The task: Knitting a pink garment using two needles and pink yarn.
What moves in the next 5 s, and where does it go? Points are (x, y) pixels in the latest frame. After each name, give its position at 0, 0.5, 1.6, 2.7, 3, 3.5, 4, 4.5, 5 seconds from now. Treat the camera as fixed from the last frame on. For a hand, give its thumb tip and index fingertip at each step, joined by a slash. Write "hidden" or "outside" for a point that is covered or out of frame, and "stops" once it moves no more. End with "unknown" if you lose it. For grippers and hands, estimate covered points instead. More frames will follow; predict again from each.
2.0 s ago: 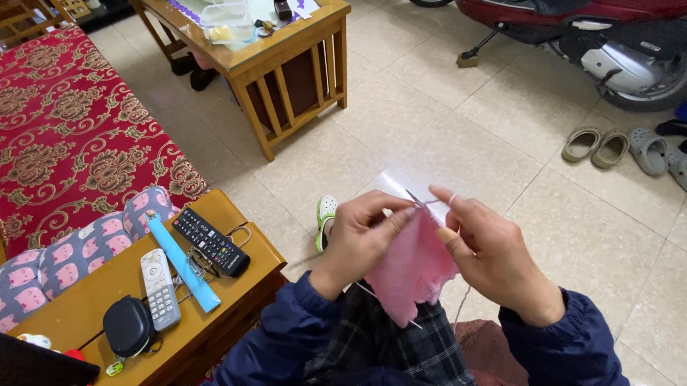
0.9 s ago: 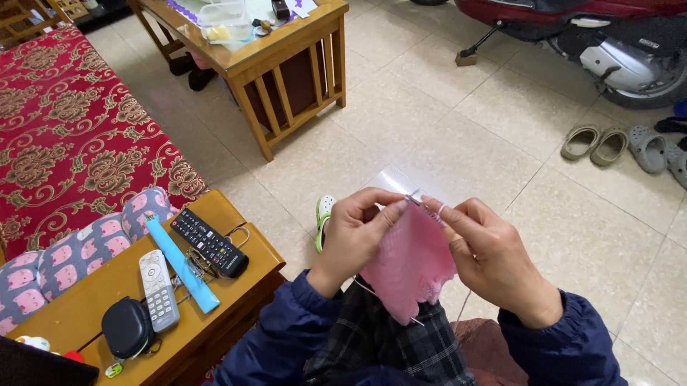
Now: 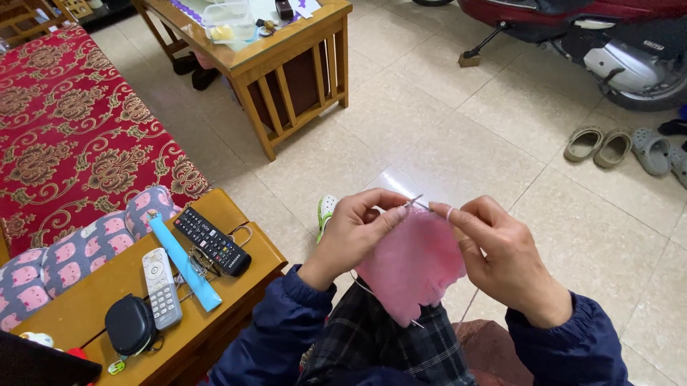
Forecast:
pink knitted garment: (411, 261) (414, 282) (403, 262) (411, 284) (413, 265) (413, 266) (414, 288) (416, 273) (414, 266)
metal knitting needle: (408, 204) (340, 242) (401, 208) (338, 248) (409, 210) (409, 209) (342, 244) (322, 260) (417, 206)
metal knitting needle: (429, 209) (443, 229) (417, 215) (441, 236) (433, 227) (425, 222) (448, 234) (434, 219) (435, 224)
left hand: (407, 213)/(413, 204) (430, 239)/(436, 231) (399, 207)/(406, 210) (431, 242)/(438, 231) (411, 213)/(419, 210) (406, 216)/(411, 209) (436, 246)/(443, 238) (425, 228)/(432, 223) (412, 215)/(417, 208)
right hand: (467, 231)/(435, 206) (434, 254)/(432, 197) (457, 242)/(426, 216) (434, 265)/(436, 204) (455, 242)/(440, 209) (466, 250)/(432, 221) (434, 263)/(435, 204) (462, 239)/(441, 203) (456, 243)/(440, 207)

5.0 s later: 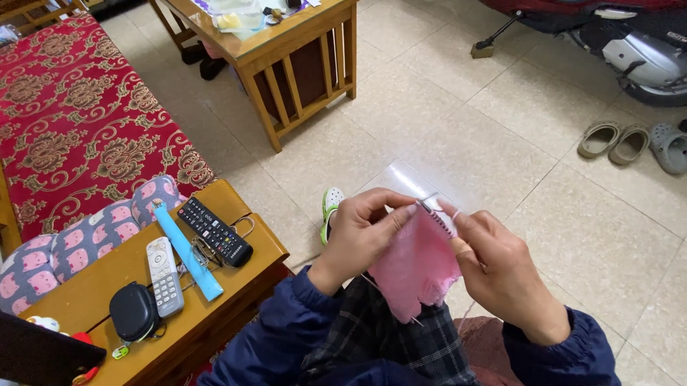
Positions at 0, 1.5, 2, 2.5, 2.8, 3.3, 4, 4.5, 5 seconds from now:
pink knitted garment: (414, 263) (411, 289) (417, 265) (416, 281) (414, 260) (414, 256) (410, 255) (412, 278) (417, 259)
metal knitting needle: (419, 202) (341, 239) (316, 250) (336, 244) (321, 245) (408, 198) (404, 192) (331, 243) (312, 248)
metal knitting needle: (438, 220) (446, 251) (441, 208) (442, 231) (436, 217) (425, 202) (418, 205) (437, 229) (439, 202)
left hand: (414, 211)/(419, 204) (442, 248)/(446, 241) (420, 220)/(431, 213) (432, 236)/(440, 228) (411, 208)/(418, 193) (404, 206)/(415, 196) (400, 200)/(407, 189) (422, 232)/(429, 230) (414, 216)/(423, 205)
right hand: (459, 240)/(443, 203) (434, 264)/(426, 203) (461, 234)/(444, 203) (436, 250)/(441, 191) (455, 238)/(444, 199) (471, 227)/(432, 201) (463, 236)/(424, 205) (430, 255)/(432, 195) (461, 228)/(444, 198)

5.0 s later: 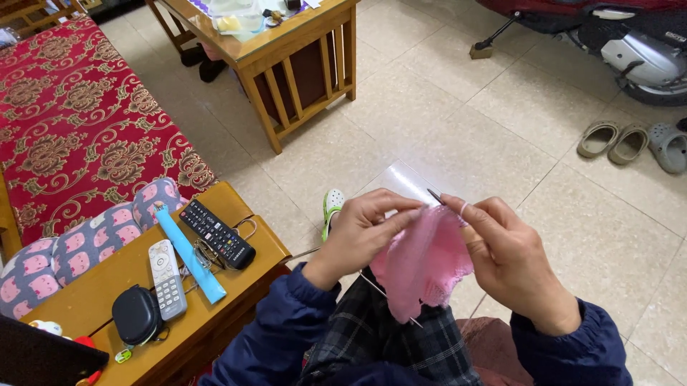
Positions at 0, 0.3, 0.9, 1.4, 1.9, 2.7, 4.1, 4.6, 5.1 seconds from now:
pink knitted garment: (421, 261) (418, 257) (419, 259) (417, 260) (413, 284) (413, 254) (414, 247) (410, 249) (410, 274)
metal knitting needle: (317, 250) (414, 198) (414, 200) (414, 198) (337, 243) (406, 192) (296, 224) (400, 181) (330, 236)
metal knitting needle: (442, 203) (428, 208) (438, 215) (426, 212) (442, 243) (421, 201) (425, 194) (415, 193) (438, 225)
left hand: (418, 218)/(427, 207) (411, 205)/(418, 199) (412, 204)/(421, 194) (409, 205)/(415, 202) (436, 240)/(441, 235) (399, 201)/(408, 191) (395, 188)/(405, 183) (395, 189)/(400, 182) (430, 228)/(432, 221)
right hand: (465, 229)/(448, 199) (469, 240)/(436, 208) (467, 234)/(441, 203) (467, 237)/(435, 209) (434, 257)/(423, 203) (461, 226)/(432, 201) (458, 196)/(422, 175) (453, 217)/(422, 192) (428, 246)/(417, 193)

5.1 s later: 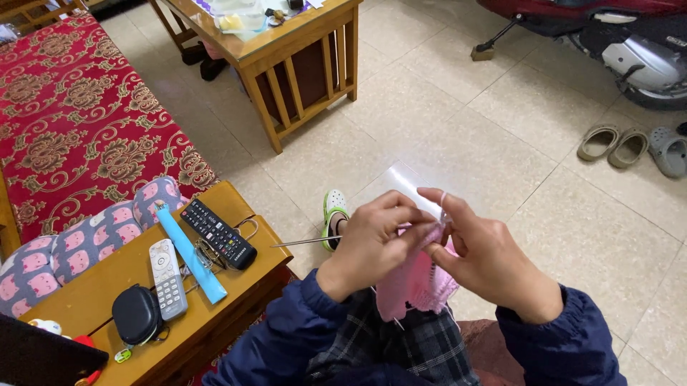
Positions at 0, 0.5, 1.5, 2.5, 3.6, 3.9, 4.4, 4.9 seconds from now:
pink knitted garment: (413, 277) (420, 262) (419, 262) (418, 276) (418, 262) (417, 262) (414, 260) (415, 266)
metal knitting needle: (333, 238) (319, 243) (321, 242) (334, 238) (414, 193) (414, 193) (417, 189) (415, 203)
metal knitting needle: (441, 227) (444, 208) (436, 212) (444, 226) (425, 206) (421, 208) (432, 213) (433, 217)
left hand: (434, 231)/(436, 223) (422, 215)/(429, 204) (416, 208)/(422, 191) (435, 232)/(440, 220) (411, 202)/(422, 188) (411, 204)/(420, 189) (413, 201)/(418, 189) (417, 209)/(422, 201)
right hand: (431, 248)/(421, 195) (458, 221)/(437, 186) (448, 237)/(438, 201) (437, 249)/(440, 185) (460, 233)/(430, 204) (460, 234)/(426, 208) (447, 232)/(428, 196) (437, 245)/(436, 188)

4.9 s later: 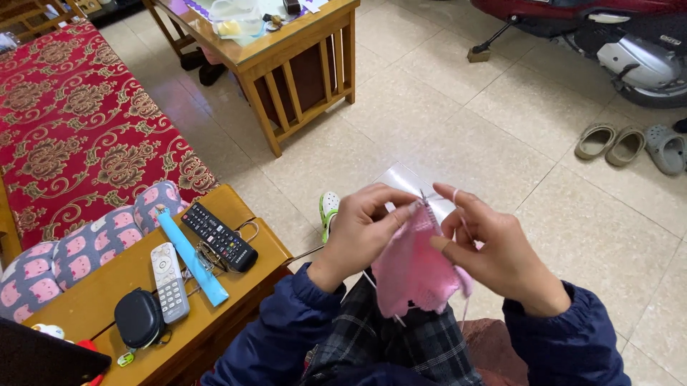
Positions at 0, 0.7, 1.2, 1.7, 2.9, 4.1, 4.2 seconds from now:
pink knitted garment: (414, 265) (409, 275) (430, 228) (441, 213) (417, 275) (415, 279) (412, 282)
metal knitting needle: (413, 203) (412, 201) (489, 175) (572, 98) (484, 257) (476, 234) (478, 255)
metal knitting needle: (432, 216) (405, 193) (472, 105) (550, 72) (463, 216) (453, 224) (451, 224)
left hand: (416, 208)/(420, 200) (425, 221)/(421, 206) (486, 134)/(488, 140) (536, 95)/(543, 74) (463, 219)/(463, 222) (454, 230)/(464, 221) (454, 252)/(466, 244)
right hand: (436, 243)/(434, 187) (422, 231)/(436, 167) (479, 152)/(478, 143) (597, 98)/(566, 86) (486, 267)/(478, 216) (487, 246)/(472, 247) (488, 249)/(477, 275)

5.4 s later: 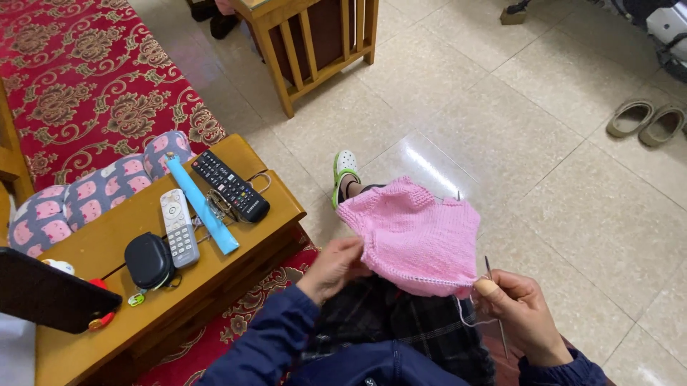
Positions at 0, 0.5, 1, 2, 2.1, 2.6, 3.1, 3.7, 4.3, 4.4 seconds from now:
pink knitted garment: (416, 238) (428, 218) (419, 227) (421, 231) (421, 230) (420, 230) (415, 232) (418, 226) (464, 222) (463, 222)
metal knitting needle: (495, 300) (494, 271) (466, 298) (491, 313) (491, 312) (485, 309) (484, 309) (479, 282) (548, 210) (525, 208)
left hand: (366, 244)/(376, 243) (411, 197)/(422, 189) (384, 218)/(383, 195) (372, 201)/(370, 189) (374, 203)/(371, 185) (371, 234)/(360, 175) (368, 258)/(344, 206) (373, 250)/(382, 238) (479, 225)/(477, 218) (487, 230)/(484, 229)
right hand: (479, 283)/(495, 310) (482, 275)/(481, 285) (447, 299)/(455, 314) (456, 312)/(474, 324) (454, 311)/(472, 323) (451, 306)/(477, 316) (448, 309)/(475, 319) (478, 294)/(476, 307) (537, 225)/(532, 241) (517, 225)/(509, 240)

